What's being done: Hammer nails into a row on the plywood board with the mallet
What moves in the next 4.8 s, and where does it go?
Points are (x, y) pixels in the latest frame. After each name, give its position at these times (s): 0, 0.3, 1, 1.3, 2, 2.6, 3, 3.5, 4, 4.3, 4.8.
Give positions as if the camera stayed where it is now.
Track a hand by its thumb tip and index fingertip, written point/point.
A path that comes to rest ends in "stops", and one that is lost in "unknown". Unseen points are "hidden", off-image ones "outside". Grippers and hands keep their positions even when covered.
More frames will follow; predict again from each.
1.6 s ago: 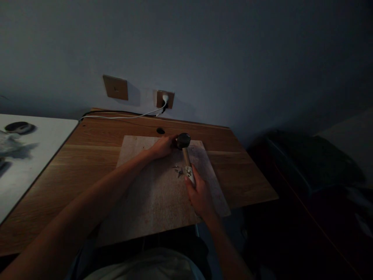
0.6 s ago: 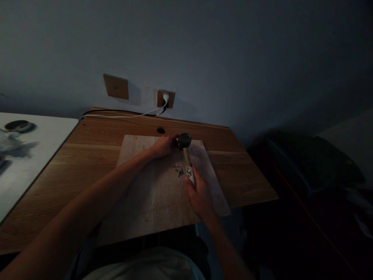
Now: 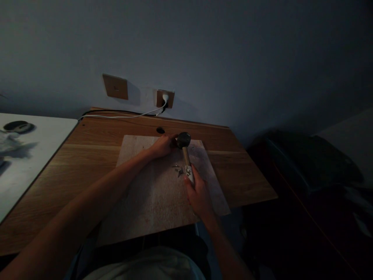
mallet with black head and wooden handle: (187, 160) (188, 160) (193, 161) (193, 161) (193, 161) (188, 161) (183, 160) (181, 160) (191, 163) (197, 164) (200, 164)
left hand: (175, 148)/(181, 140) (175, 148)/(180, 142) (170, 163)/(174, 164) (165, 145)/(171, 147) (166, 147)/(171, 147) (167, 147)/(170, 146) (166, 148)/(169, 147) (169, 148)/(169, 146) (167, 148)/(169, 147) (174, 160)/(177, 157) (172, 168)/(172, 168)

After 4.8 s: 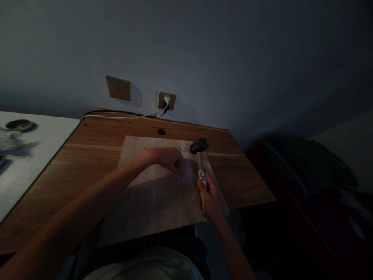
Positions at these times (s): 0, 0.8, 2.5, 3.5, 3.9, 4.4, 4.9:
mallet with black head and wooden handle: (200, 166) (201, 166) (180, 159) (193, 162) (198, 163) (201, 164) (201, 164)
small metal nail: hidden hidden hidden hidden hidden (172, 152) (158, 141)
left hand: (172, 170)/(172, 169) (161, 145)/(165, 146) (162, 148)/(164, 147) (162, 149)/(164, 147) (172, 160)/(173, 156) (166, 157)/(168, 156) (154, 145)/(158, 145)
right hand: (197, 178)/(197, 171) (197, 179)/(196, 172) (178, 175)/(179, 162) unknown

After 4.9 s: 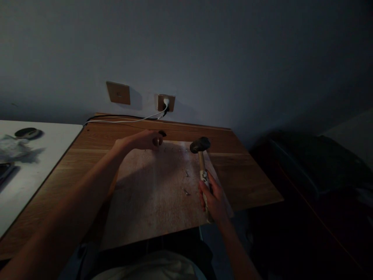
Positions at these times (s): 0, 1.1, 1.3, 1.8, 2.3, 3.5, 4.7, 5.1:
mallet with black head and wooden handle: (202, 165) (203, 166) (203, 166) (202, 166) (177, 162) (173, 163) (204, 179) (204, 177)
right hand: (200, 180)/(198, 173) (199, 180)/(199, 173) (199, 180)/(198, 173) (198, 180)/(198, 172) (177, 179)/(178, 165) (174, 179)/(174, 166) (203, 191)/(203, 181) (203, 191)/(203, 180)

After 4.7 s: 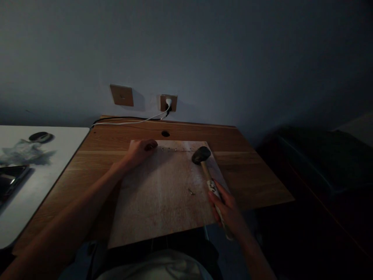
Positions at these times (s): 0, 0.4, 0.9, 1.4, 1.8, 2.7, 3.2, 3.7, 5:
mallet with black head and wooden handle: (209, 177) (209, 176) (209, 176) (209, 176) (207, 174) (170, 160) (206, 167) hidden (191, 165)
small metal nail: (191, 192) (191, 192) (191, 192) (191, 192) (191, 192) (191, 192) (191, 192) (190, 186) (150, 147)
left hand: (154, 147)/(157, 147) (153, 149)/(157, 148) (154, 149)/(157, 148) (156, 148)/(158, 149) (155, 149)/(156, 148) (156, 154)/(155, 146) (175, 168)/(179, 166) (186, 185)/(186, 186) (148, 151)/(150, 147)
right hand: (207, 190)/(207, 180) (207, 190)/(208, 179) (207, 190)/(208, 180) (207, 190)/(207, 181) (204, 189)/(204, 177) (168, 175)/(167, 161) (203, 181)/(204, 170) unknown

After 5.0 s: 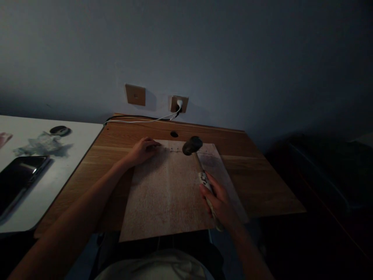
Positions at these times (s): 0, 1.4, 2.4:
mallet with black head and wooden handle: (200, 167) (210, 187) (255, 180)
plywood board: (179, 186) (179, 186) (235, 179)
left hand: (158, 151)/(160, 147) (161, 154)/(160, 139) (196, 181)/(196, 165)
right hand: (199, 184)/(198, 172) (202, 201)/(198, 199) (276, 203)/(278, 191)

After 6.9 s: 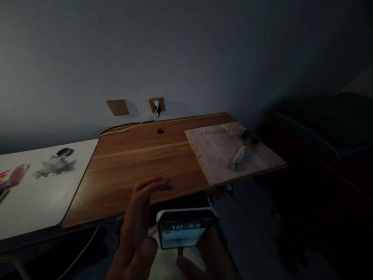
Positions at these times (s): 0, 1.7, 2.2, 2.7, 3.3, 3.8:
smartphone: (185, 229) (189, 220) stops
left hand: (147, 228)/(159, 189) (172, 238)/(179, 199) (173, 245)/(183, 202) (166, 241)/(171, 195) (164, 237)/(168, 192) (167, 237)/(169, 193)
right hand: (177, 267)/(181, 223) (197, 238)/(182, 219) (198, 227)/(183, 215) (200, 232)/(185, 212) (200, 234)/(188, 213) (200, 233)/(187, 216)

